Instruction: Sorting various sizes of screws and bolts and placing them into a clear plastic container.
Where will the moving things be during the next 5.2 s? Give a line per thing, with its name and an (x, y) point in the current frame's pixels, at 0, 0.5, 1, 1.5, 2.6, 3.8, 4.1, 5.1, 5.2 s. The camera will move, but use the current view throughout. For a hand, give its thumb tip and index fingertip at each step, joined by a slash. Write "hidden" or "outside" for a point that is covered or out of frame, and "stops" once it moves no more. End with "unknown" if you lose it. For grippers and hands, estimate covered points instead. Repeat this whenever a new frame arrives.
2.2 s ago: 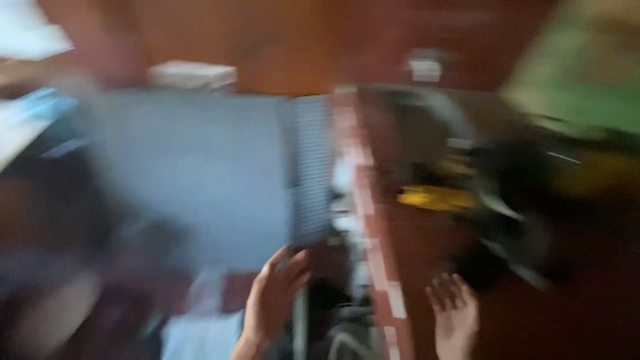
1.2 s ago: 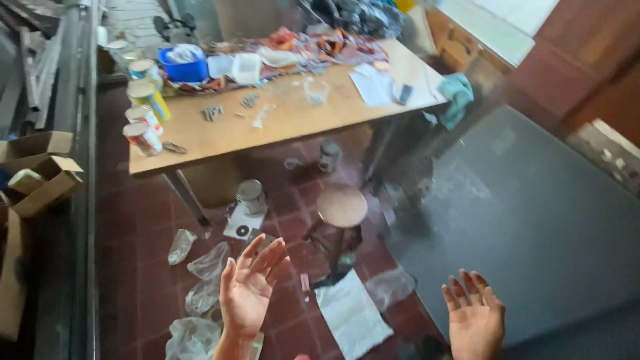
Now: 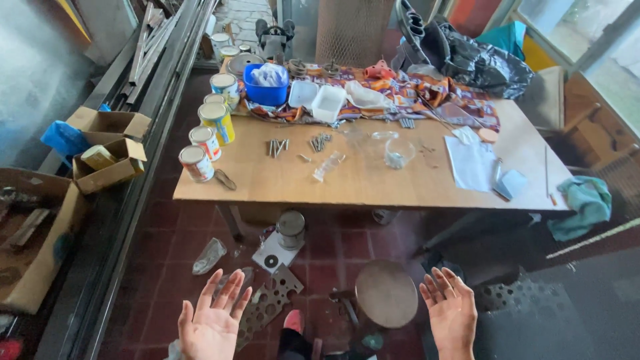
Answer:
bunch of silver anchor bolts: (407, 123) (407, 123) (407, 123) (407, 123) (403, 125) (405, 139) (411, 154) hidden hidden
left hand: (186, 299)/(221, 271) (201, 182)/(230, 175) (186, 173)/(213, 168) (231, 144)/(247, 145) (322, 123)/(317, 135) (327, 120)/(316, 136) (380, 168)/(379, 170) (373, 152)/(371, 155) (354, 143)/(351, 146)
right hand: (459, 279)/(444, 270) (420, 209)/(413, 205) (388, 176)/(387, 174) (387, 141)/(385, 141) (397, 123)/(413, 122) (398, 135)/(400, 139) (403, 151)/(405, 152) (420, 147)/(421, 145) (416, 138)/(415, 136)

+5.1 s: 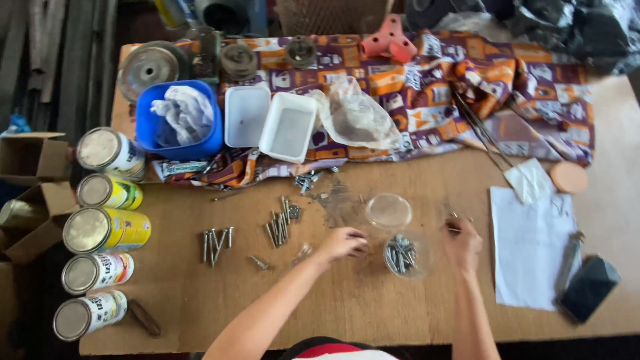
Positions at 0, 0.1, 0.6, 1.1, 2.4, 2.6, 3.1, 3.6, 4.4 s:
pile of short silver bolts: (306, 181) (306, 181) (308, 184) (296, 181) (347, 259) stops
left hand: (365, 242)/(364, 235) (335, 222)/(333, 216) (296, 189)/(295, 171) (295, 185)/(291, 171) (339, 286)/(337, 264) (348, 274)/(341, 252) (367, 257)/(346, 232) (359, 249)/(339, 234) (356, 247)/(360, 235)
right hand: (445, 226)/(447, 220) (439, 210)/(439, 206) (313, 205)/(321, 170) (294, 193)/(294, 173) (406, 334)/(418, 318) (429, 325)/(444, 314) (427, 255)/(427, 245) (409, 283)/(410, 277) (425, 261)/(426, 257)

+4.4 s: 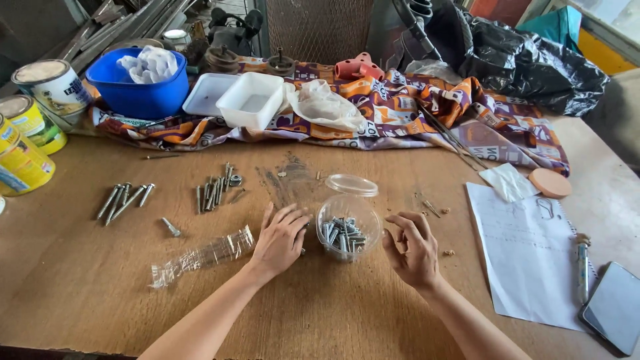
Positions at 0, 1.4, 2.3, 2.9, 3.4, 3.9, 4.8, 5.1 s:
silver anchor sleeve: hidden (345, 210) (381, 205) (392, 203) (382, 214) hidden hidden hidden
few dark screws and sleeves: hidden hidden hidden (348, 221) (277, 195) (287, 199) (292, 202) (292, 201)
left hand: (303, 231)/(310, 218) (344, 217)/(348, 199) (342, 228)/(351, 233) (338, 219)/(338, 219) (270, 207)/(263, 211) (289, 208)/(277, 209) (297, 204)/(293, 205) (297, 205)/(293, 206)
right hand: (388, 230)/(388, 220) (360, 234)/(365, 210) (386, 210)/(390, 201) (398, 209)/(401, 199) (383, 221)/(385, 216) (342, 238)/(321, 227) (339, 230)/(335, 226) (338, 239)/(337, 233)

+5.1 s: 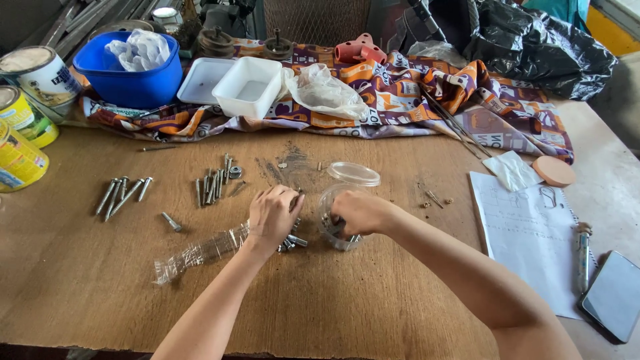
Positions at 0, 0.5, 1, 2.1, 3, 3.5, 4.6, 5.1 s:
few ribbed silver anchors: (338, 224) (344, 209) (410, 197) (406, 210) stops
silver anchor bolt: hidden hidden hidden (416, 193) (366, 173) (348, 180) hidden hidden
left hand: (302, 200)/(298, 200) (303, 201)/(300, 200) (308, 197)/(304, 188) (328, 193)/(332, 183) (346, 171)/(350, 153) (346, 177)/(351, 159) (343, 188)/(348, 158) (342, 191)/(346, 163)
right hand: (345, 233)/(343, 226) (345, 221)/(336, 212) (404, 201)/(406, 202) (410, 190)/(411, 186) (384, 186)/(376, 172) (368, 196)/(362, 188) (366, 209)/(363, 202) (385, 209)/(390, 205)

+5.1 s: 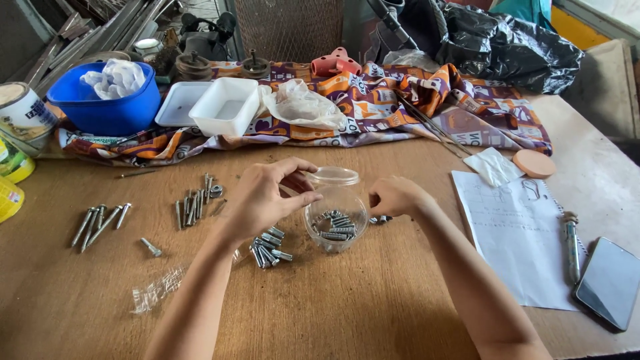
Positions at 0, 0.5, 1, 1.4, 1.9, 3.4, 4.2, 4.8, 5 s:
silver anchor sleeve: (374, 219) (376, 184) (339, 191) hidden hidden hidden hidden hidden hidden
few ribbed silver anchors: (385, 218) (385, 218) (385, 218) (385, 218) (386, 213) (392, 212) (368, 184) hidden hidden
left hand: (316, 200)/(318, 172) (317, 198)/(318, 173) (344, 199)/(349, 181) (328, 219)/(332, 213) (331, 218)/(330, 211) (330, 229)/(326, 221) (344, 207)/(344, 192) (333, 216)/(330, 214) (323, 207)/(318, 201)
right hand: (369, 216)/(374, 212) (370, 196)/(377, 195) (348, 206)/(340, 197) (380, 206)/(385, 191) (384, 222)/(383, 206) (390, 223)/(394, 196) (368, 191)/(365, 158) (367, 174)/(368, 140) (366, 175)/(370, 140)

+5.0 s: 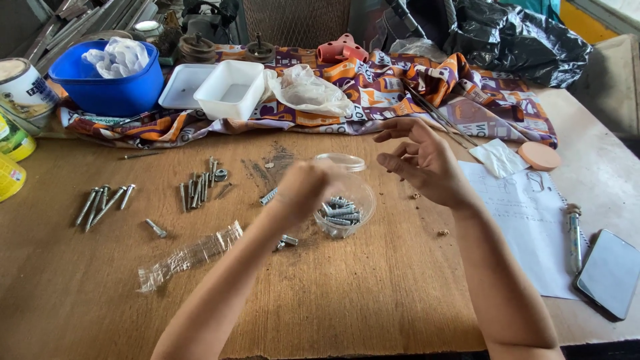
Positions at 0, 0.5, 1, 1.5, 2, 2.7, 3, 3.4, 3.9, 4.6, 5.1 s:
dark threaded screw: hidden hidden (304, 153) (349, 183) hidden hidden hidden hidden hidden hidden hidden
thin metal screw: hidden hidden hidden hidden hidden (344, 183) (355, 190) (344, 208) hidden hidden hidden
left hand: (329, 193)/(325, 187) (267, 195)/(263, 185) (304, 166)/(303, 157) (316, 179)/(308, 172) (274, 199)/(270, 190) (337, 191)/(328, 185) (334, 188)/(325, 185) (285, 199)/(286, 203) (279, 203)/(278, 191) (332, 191)/(331, 180) (301, 211)/(298, 194)
right hand: (377, 160)/(382, 125) (371, 168)/(367, 153) (364, 173)/(360, 160) (358, 186)/(353, 180) (354, 195)/(352, 189) (352, 189)/(346, 182) (358, 193)/(353, 190) (351, 206)/(353, 206) (354, 192)/(349, 187) (348, 191)/(341, 185) (350, 194)/(346, 191)

